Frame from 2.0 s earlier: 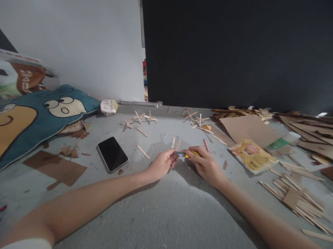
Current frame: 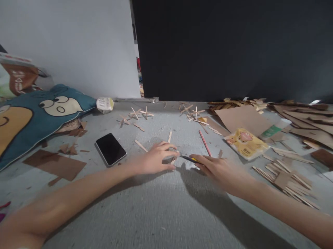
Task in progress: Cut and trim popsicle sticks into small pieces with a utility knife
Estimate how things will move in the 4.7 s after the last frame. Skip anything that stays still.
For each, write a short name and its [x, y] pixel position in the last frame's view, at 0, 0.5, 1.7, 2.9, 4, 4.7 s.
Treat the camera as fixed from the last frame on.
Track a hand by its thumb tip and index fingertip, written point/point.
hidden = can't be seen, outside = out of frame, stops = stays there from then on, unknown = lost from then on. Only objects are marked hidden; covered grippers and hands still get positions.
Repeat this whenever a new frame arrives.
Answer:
yellow utility knife: [194, 160] [191, 162] [187, 163] [184, 161] [193, 166] [190, 169]
wooden popsicle stick: [174, 158] [175, 160] [174, 160] [173, 158] [182, 163] [179, 165]
left hand: [206, 168]/[210, 159] [206, 171]/[210, 157] [206, 173]/[210, 157] [206, 171]/[208, 155] [205, 172]/[204, 146] [212, 177]/[212, 160]
right hand: [226, 164]/[222, 162] [220, 164]/[223, 166] [215, 163]/[220, 164] [213, 165]/[216, 165] [223, 163]/[228, 166] [221, 167]/[225, 169]

